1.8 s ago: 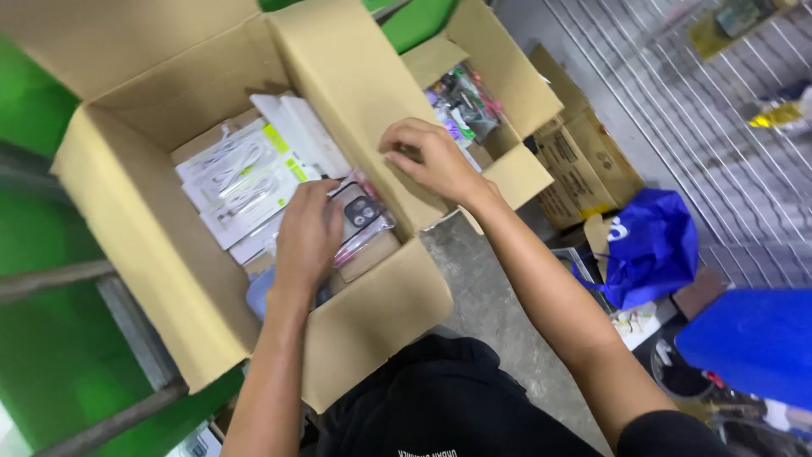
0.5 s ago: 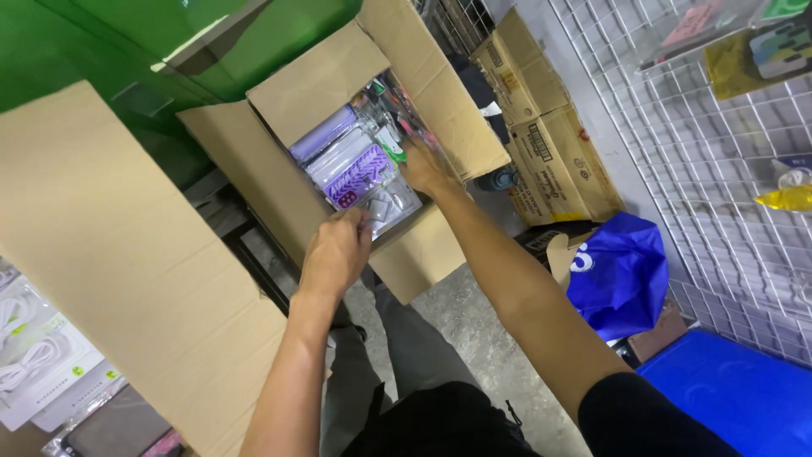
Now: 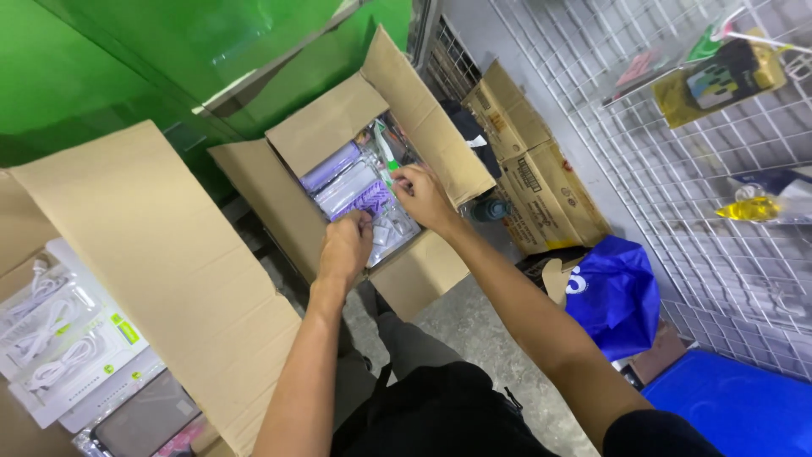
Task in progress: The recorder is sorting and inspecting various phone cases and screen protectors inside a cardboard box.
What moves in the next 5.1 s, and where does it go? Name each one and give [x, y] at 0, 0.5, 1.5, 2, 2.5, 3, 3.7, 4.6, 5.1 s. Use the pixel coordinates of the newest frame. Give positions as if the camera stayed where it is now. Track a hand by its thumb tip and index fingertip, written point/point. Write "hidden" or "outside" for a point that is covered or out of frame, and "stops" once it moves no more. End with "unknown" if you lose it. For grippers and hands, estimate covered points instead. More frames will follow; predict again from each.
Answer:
clear plastic bag with green header: [387, 157] [378, 176] [423, 142] [440, 148] [451, 173] [460, 170] [339, 320] [115, 356] [58, 339]
black phone case: hidden hidden hidden hidden [400, 184] [429, 183] [290, 271] [34, 419] [12, 417]
white foam insert: hidden hidden hidden hidden [419, 166] [459, 193] hidden hidden hidden
left hand: [367, 224]/[368, 218] [372, 201]/[369, 198] [391, 179]/[385, 175] [405, 175]/[395, 178] [397, 205]/[393, 202] [421, 230]/[399, 217] [295, 348]/[249, 315] outside outside
right hand: [394, 186]/[395, 177] [385, 194]/[380, 187] [438, 160]/[439, 152] [458, 172]/[461, 164] [457, 192]/[460, 184] [454, 201]/[447, 197] [327, 282]/[320, 260] [126, 407]/[116, 389] [95, 405]/[87, 371]

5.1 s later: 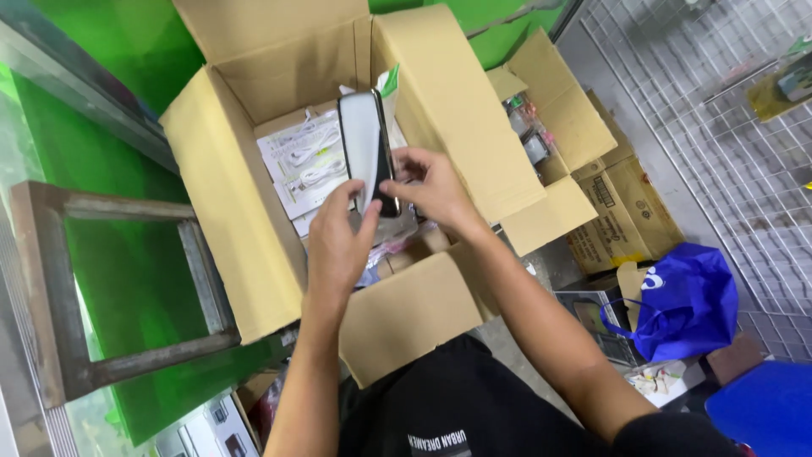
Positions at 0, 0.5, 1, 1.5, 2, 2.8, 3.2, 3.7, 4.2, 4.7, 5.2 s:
clear plastic bag with green header: [392, 124] [428, 117] [434, 111] [417, 120] [406, 113] [403, 134] [391, 127] [366, 148] [373, 147] [374, 153] [381, 152]
black phone case: [373, 155] [401, 130] [402, 130] [385, 142] [323, 140] [321, 156] stops
white foam insert: [360, 147] [271, 136] [302, 155] [316, 166] stops
left hand: [376, 203]/[357, 184] [268, 184]/[251, 172] [337, 214]/[316, 202] [370, 172]/[366, 176] [305, 157]/[296, 161] [362, 169]/[361, 175] [357, 183]/[360, 187] [346, 188]/[342, 183] [354, 193]/[352, 187] [356, 201]/[354, 195] [373, 202]/[367, 206]
right hand: [385, 190]/[386, 163] [418, 155]/[421, 133] [427, 148]/[431, 132] [410, 161]/[413, 144] [423, 151]/[421, 136] [427, 143]/[428, 124] [414, 159]/[416, 137] [408, 177]/[402, 170] [407, 181]/[407, 178] [407, 193]/[407, 180] [403, 196]/[404, 195]

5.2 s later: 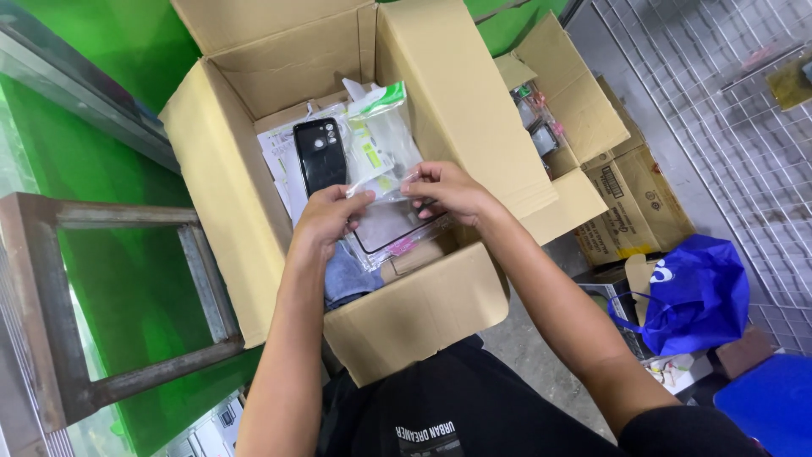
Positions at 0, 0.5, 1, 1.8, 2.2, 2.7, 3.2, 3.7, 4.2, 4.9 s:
clear plastic bag with green header: [381, 142] [385, 141] [385, 139] [392, 138] [392, 129] [404, 134] [342, 143] [335, 140] [356, 127] [368, 170]
black phone case: [321, 156] [323, 155] [324, 157] [361, 135] [379, 141] [382, 140] [393, 112] [393, 127] [373, 166] [367, 189]
left hand: [372, 195]/[366, 198] [344, 193]/[334, 184] [355, 200]/[348, 198] [335, 165]/[341, 164] [394, 183]/[385, 179] [402, 191]/[399, 181] [330, 159]/[334, 156] [361, 170]/[360, 162] [317, 172]/[328, 176] [299, 172]/[303, 181]
right hand: [404, 189]/[404, 187] [412, 174]/[413, 147] [412, 182]/[407, 151] [410, 175]/[409, 147] [403, 175]/[398, 159] [405, 171]/[403, 166] [408, 165]/[404, 151] [403, 169]/[399, 160] [410, 158]/[404, 136] [413, 174]/[421, 164]

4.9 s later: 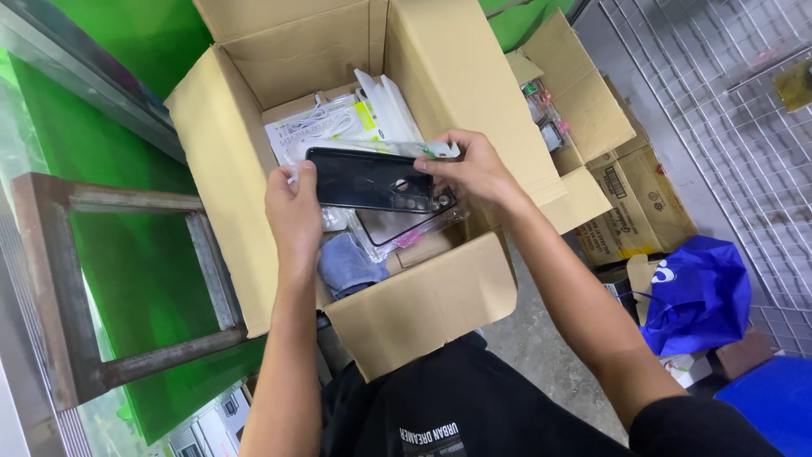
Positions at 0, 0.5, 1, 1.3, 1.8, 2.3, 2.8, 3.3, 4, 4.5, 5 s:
clear plastic bag with green header: [374, 163] [388, 185] [390, 214] [389, 219] [391, 230] [396, 237] [399, 236] [399, 234] [416, 219] stops
black phone case: [374, 180] [383, 183] [390, 209] [389, 224] [393, 232] [397, 242] [399, 239] [398, 236] [410, 224] stops
left hand: [306, 163]/[309, 173] [336, 184]/[330, 197] [361, 225]/[337, 224] [367, 254]/[324, 220] [327, 232]/[327, 238] [324, 202]/[319, 191] [373, 239]/[363, 216] [374, 233]/[367, 224] [374, 200]/[372, 187] [545, 137]/[552, 125] [589, 141]/[583, 135]
right hand: [419, 167]/[427, 159] [430, 185]/[440, 173] [440, 183]/[434, 180] [380, 213]/[360, 188] [390, 221]/[360, 197] [390, 234]/[364, 200] [422, 217]/[394, 199] [418, 216]/[399, 206] [405, 179]/[397, 161] [543, 143]/[543, 133] [579, 167]/[578, 168]

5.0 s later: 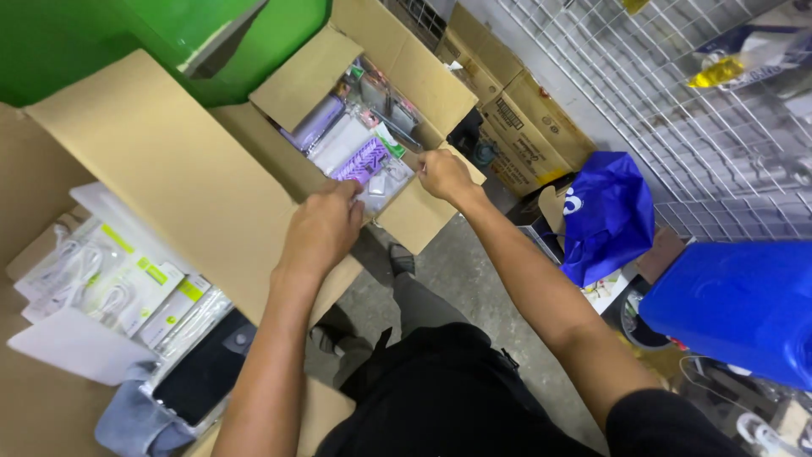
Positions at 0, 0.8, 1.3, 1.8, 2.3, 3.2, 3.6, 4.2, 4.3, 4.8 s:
clear phone case with white insert: hidden [398, 120] [394, 102] [397, 88] [402, 83] [198, 212] [107, 255] [96, 270] [95, 272] [78, 277]
clear plastic bag with pink label: hidden [395, 116] [391, 96] [394, 81] [400, 69] [193, 193] [103, 237] [96, 257] [95, 259] [77, 267]
left hand: [360, 203]/[358, 191] [401, 144]/[399, 141] [421, 138]/[397, 122] [401, 114]/[392, 120] [423, 107]/[402, 102] [188, 295]/[171, 266] [63, 343]/[16, 319] [74, 340]/[92, 334] [82, 341]/[96, 331] [69, 360]/[61, 354]
right hand: [423, 172]/[423, 171] [408, 124]/[410, 123] [404, 112]/[404, 112] [426, 108]/[423, 101] [405, 132]/[413, 100] [223, 257]/[222, 224] [153, 288]/[156, 269] [130, 304]/[131, 286] [130, 307]/[138, 292] [112, 321]/[118, 294]

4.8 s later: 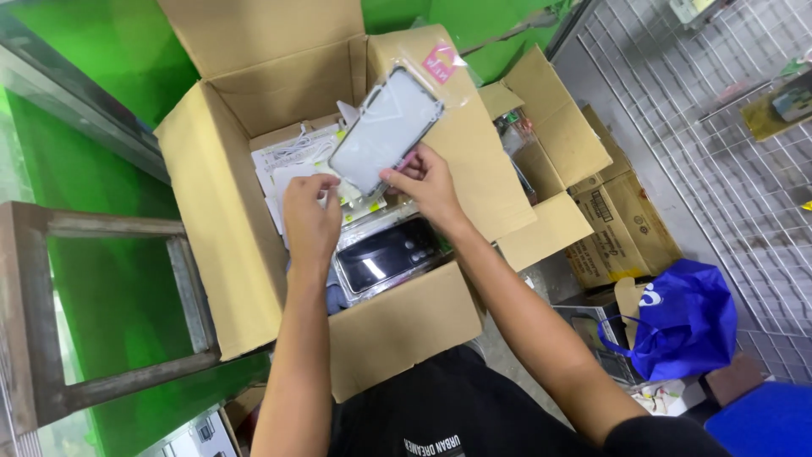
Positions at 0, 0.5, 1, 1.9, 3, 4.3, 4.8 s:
clear phone case with white insert: [386, 129] [384, 140] [391, 136] [398, 127] [391, 135] [352, 146] [319, 171]
clear plastic bag with pink label: [395, 121] [392, 133] [401, 128] [409, 117] [401, 124] [427, 105] [467, 92]
left hand: [333, 190]/[335, 182] [341, 185]/[341, 186] [338, 180]/[342, 183] [372, 201]/[372, 196] [331, 180]/[332, 173] [300, 178]/[304, 177] [256, 184]/[259, 176]
right hand: [385, 172]/[394, 157] [379, 186]/[390, 168] [383, 176]/[394, 162] [390, 166]/[400, 148] [389, 175]/[400, 164] [411, 155]/[414, 138] [452, 133]/[454, 116]

